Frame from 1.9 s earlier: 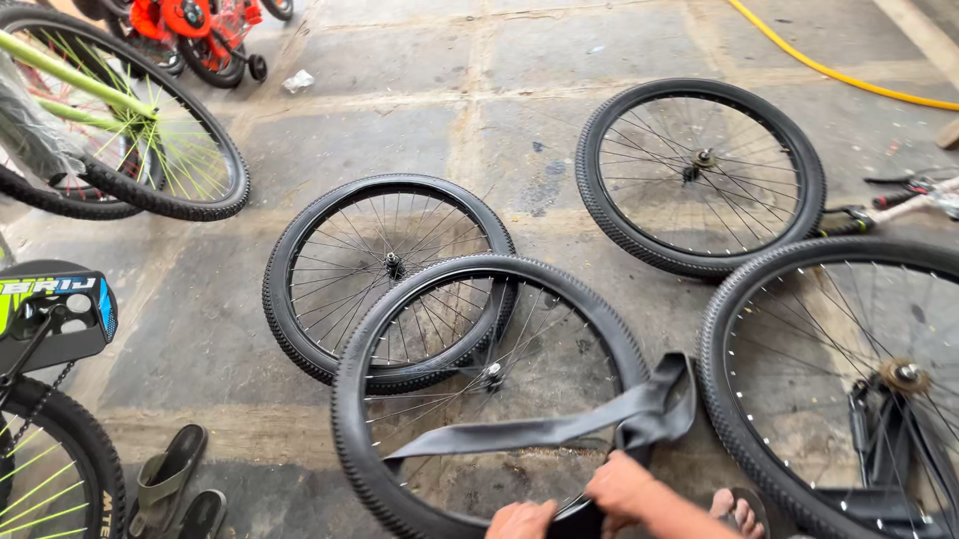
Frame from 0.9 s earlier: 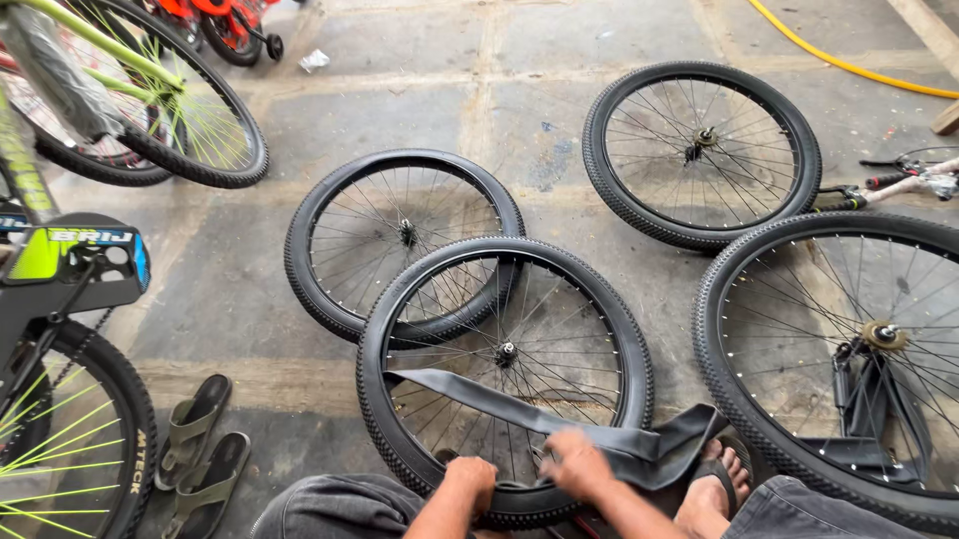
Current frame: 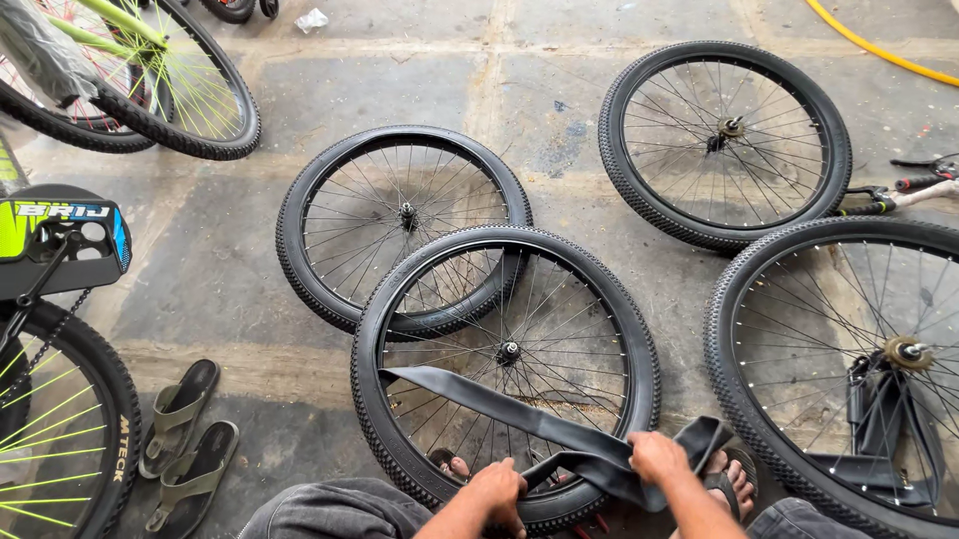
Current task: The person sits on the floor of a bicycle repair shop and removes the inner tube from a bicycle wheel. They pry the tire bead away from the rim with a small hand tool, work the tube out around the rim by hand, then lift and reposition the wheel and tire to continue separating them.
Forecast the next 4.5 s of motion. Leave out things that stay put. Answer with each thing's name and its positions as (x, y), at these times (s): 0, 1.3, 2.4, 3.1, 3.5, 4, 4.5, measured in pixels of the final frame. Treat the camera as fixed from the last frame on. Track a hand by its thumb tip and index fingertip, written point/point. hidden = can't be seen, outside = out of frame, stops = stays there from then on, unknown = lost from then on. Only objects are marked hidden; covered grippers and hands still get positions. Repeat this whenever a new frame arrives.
black spoked bicycle wheel with knobby tire: (506, 371) (501, 353) (540, 349) (590, 348) (591, 359) (585, 354) (581, 348)
flat dark grey rubber inner tube: (577, 439) (549, 329) (574, 296) (604, 294) (583, 303) (530, 325) (530, 354)
left hand: (518, 538)/(521, 496) outside/(532, 524) (452, 452)/(447, 452) (580, 404)/(559, 394) (586, 383)/(573, 336) (597, 348)/(588, 319) (561, 394)/(563, 389)
right hand: (633, 459)/(630, 442) (596, 478)/(593, 478) (634, 506)/(606, 473) (623, 528)/(614, 508) (634, 486)/(626, 465) (701, 449)/(690, 421) (713, 462)/(698, 429)

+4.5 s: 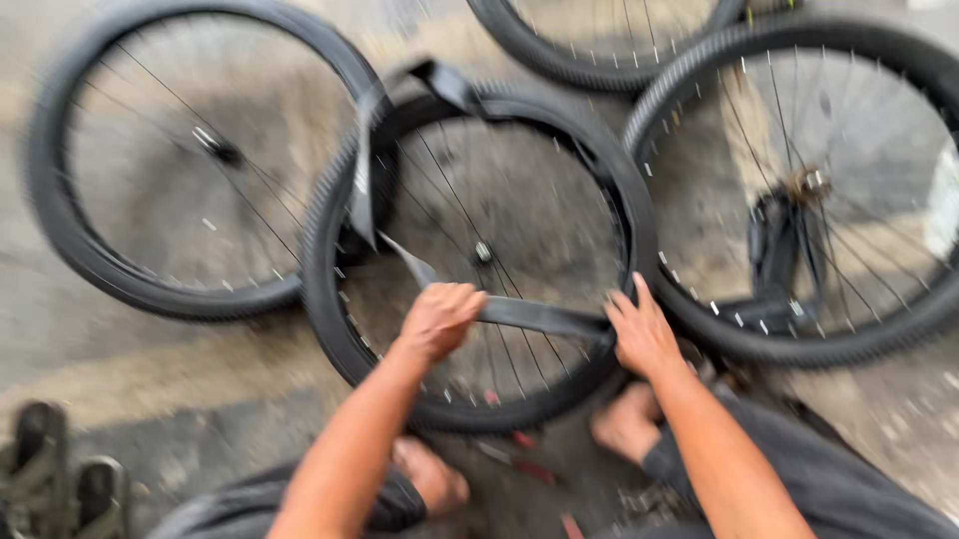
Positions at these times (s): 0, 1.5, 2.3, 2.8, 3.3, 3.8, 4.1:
black spoked bicycle wheel with knobby tire: (481, 255) (486, 257) (481, 252) (481, 259) (485, 263) (529, 229) (530, 229)
flat dark grey rubber inner tube: (427, 277) (418, 331) (395, 280) (407, 286) (407, 298) (457, 270) (452, 229)
left hand: (468, 315)/(469, 309) (544, 428)/(527, 396) (531, 439)/(523, 412) (535, 455)/(539, 417) (546, 418)/(541, 401) (460, 288)/(411, 266) (467, 254)/(433, 233)
right hand: (628, 332)/(612, 303) (654, 333)/(648, 326) (580, 419)/(566, 385) (571, 439)/(573, 407) (593, 410)/(597, 403) (657, 317)/(659, 314) (551, 364)/(562, 326)

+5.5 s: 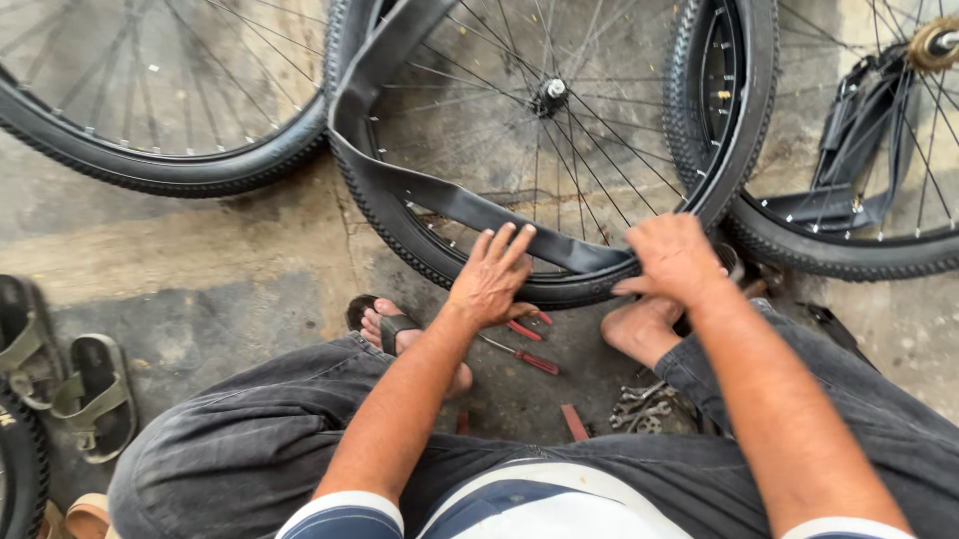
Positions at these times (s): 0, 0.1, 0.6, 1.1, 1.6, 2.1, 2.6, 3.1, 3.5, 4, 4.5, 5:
black spoked bicycle wheel with knobby tire: (551, 90) (553, 93) (553, 99) (553, 96) (551, 94) (552, 107) (549, 109) (567, 104) (567, 105) (569, 97) (560, 104) (537, 123)
flat dark grey rubber inner tube: (405, 180) (412, 185) (408, 201) (374, 190) (376, 186) (382, 162) (387, 165) (404, 135) (406, 128) (418, 98) (443, 44) outside
left hand: (534, 313)/(525, 263) (527, 318)/(514, 255) (519, 273)/(511, 244) (476, 277)/(486, 264) (476, 287)/(481, 272) (498, 301)/(500, 295) (545, 313)/(543, 302) (442, 275)/(441, 250) (440, 261)/(444, 252) (454, 265)/(458, 258) (443, 253)/(439, 256) (417, 216)/(361, 195)
right hand: (623, 290)/(631, 243) (653, 285)/(659, 246) (666, 257)/(668, 259) (558, 281)/(558, 248) (545, 279)/(548, 268) (544, 333)/(549, 302) (682, 274)/(679, 246) (717, 232)/(723, 215) (554, 255)/(561, 229) (493, 267)/(495, 257) (537, 302)/(542, 271) (502, 305)/(498, 289)

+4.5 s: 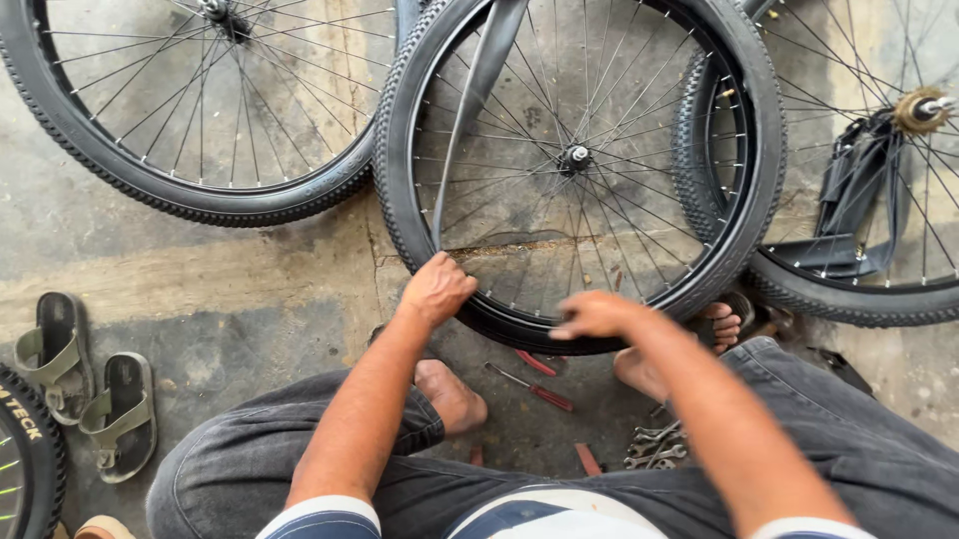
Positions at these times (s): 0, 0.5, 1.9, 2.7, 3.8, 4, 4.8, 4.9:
black spoked bicycle wheel with knobby tire: (577, 156) (556, 172) (523, 241) (612, 282) (577, 217) (587, 202) (550, 307) (539, 234)
flat dark grey rubber inner tube: (472, 102) (508, 55) (734, 215) (841, 277) (770, 267) (760, 279) (660, 367) (645, 364)
left hand: (463, 289)/(459, 292) (441, 253)/(391, 232) (338, 191)/(267, 19) (571, 288)/(522, 121) (533, 159)/(458, 11) (575, 156)/(497, 31) (432, 283)/(314, 56) (448, 265)/(349, 36)
right hand: (552, 339)/(557, 310) (518, 341)/(514, 326) (454, 289)/(465, 259) (661, 47)/outside (407, 381)/(403, 336) (389, 348)/(384, 311) (404, 311)/(408, 246) (369, 333)/(360, 249)

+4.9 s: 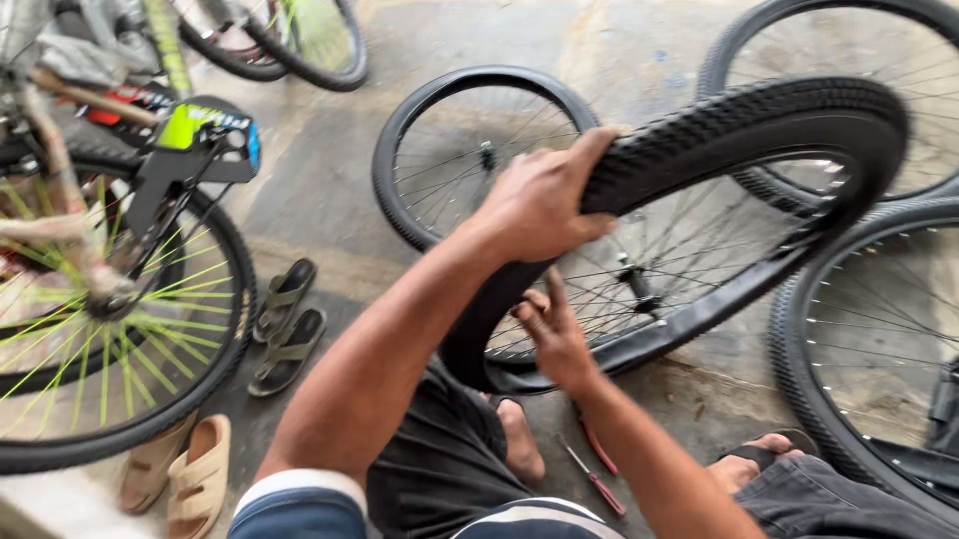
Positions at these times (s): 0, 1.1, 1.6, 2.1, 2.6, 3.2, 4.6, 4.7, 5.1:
black spoked bicycle wheel with knobby tire: (652, 255) (671, 248) (704, 256) (699, 250) (701, 244) (709, 238) (664, 253) (658, 251) (647, 261)
flat dark grey rubber inner tube: (697, 314) (681, 322) (698, 326) (697, 329) (677, 335) (657, 339) (528, 338) (518, 339) (636, 350)
left hand: (609, 226)/(613, 128) (666, 222)/(675, 120) (773, 215)/(777, 101) (556, 271)/(550, 178) (566, 264)/(567, 165) (616, 261)/(599, 155) (551, 266)/(546, 152) (538, 280)/(531, 156) (527, 264)/(525, 159)
right hand: (522, 305)/(537, 259) (508, 335)/(513, 302) (519, 326)/(512, 322) (574, 293)/(585, 283) (523, 315)/(529, 298) (506, 317)/(515, 303) (520, 315)/(549, 280) (503, 340)/(518, 292) (491, 381)/(465, 305)

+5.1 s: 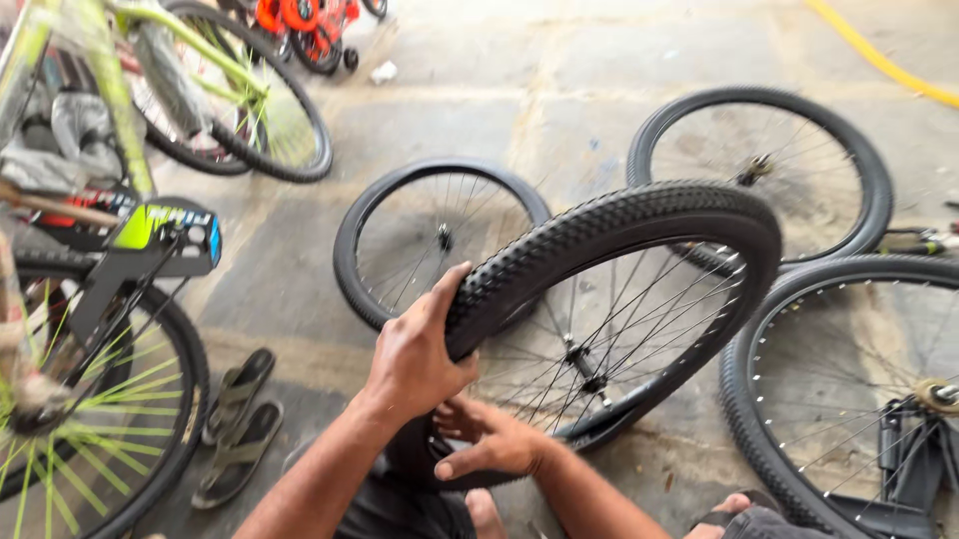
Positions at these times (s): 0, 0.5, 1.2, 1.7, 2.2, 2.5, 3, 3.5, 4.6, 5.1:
black spoked bicycle wheel with knobby tire: (584, 341) (583, 346) (592, 347) (588, 344) (592, 349) (592, 347) (599, 350) (640, 336) (623, 344) (632, 342)
flat dark grey rubber inner tube: (584, 430) (586, 427) (581, 434) (589, 435) (574, 441) (577, 442) (571, 450) (524, 445) (600, 417) (638, 406)
left hand: (472, 353)/(462, 258) (458, 362)/(441, 279) (467, 363)/(458, 278) (468, 362)/(454, 275) (477, 371)/(469, 277) (513, 334)/(497, 275) (552, 330)/(519, 266) (519, 341)/(493, 274) (526, 341)/(505, 277) (530, 345)/(498, 275)
right hand: (448, 474)/(420, 394) (449, 493)/(420, 422) (461, 510)/(436, 464) (436, 445)/(421, 423) (431, 400)/(428, 391) (432, 404)/(432, 390) (449, 398)/(444, 387) (554, 319)/(579, 278) (468, 492)/(465, 472) unknown

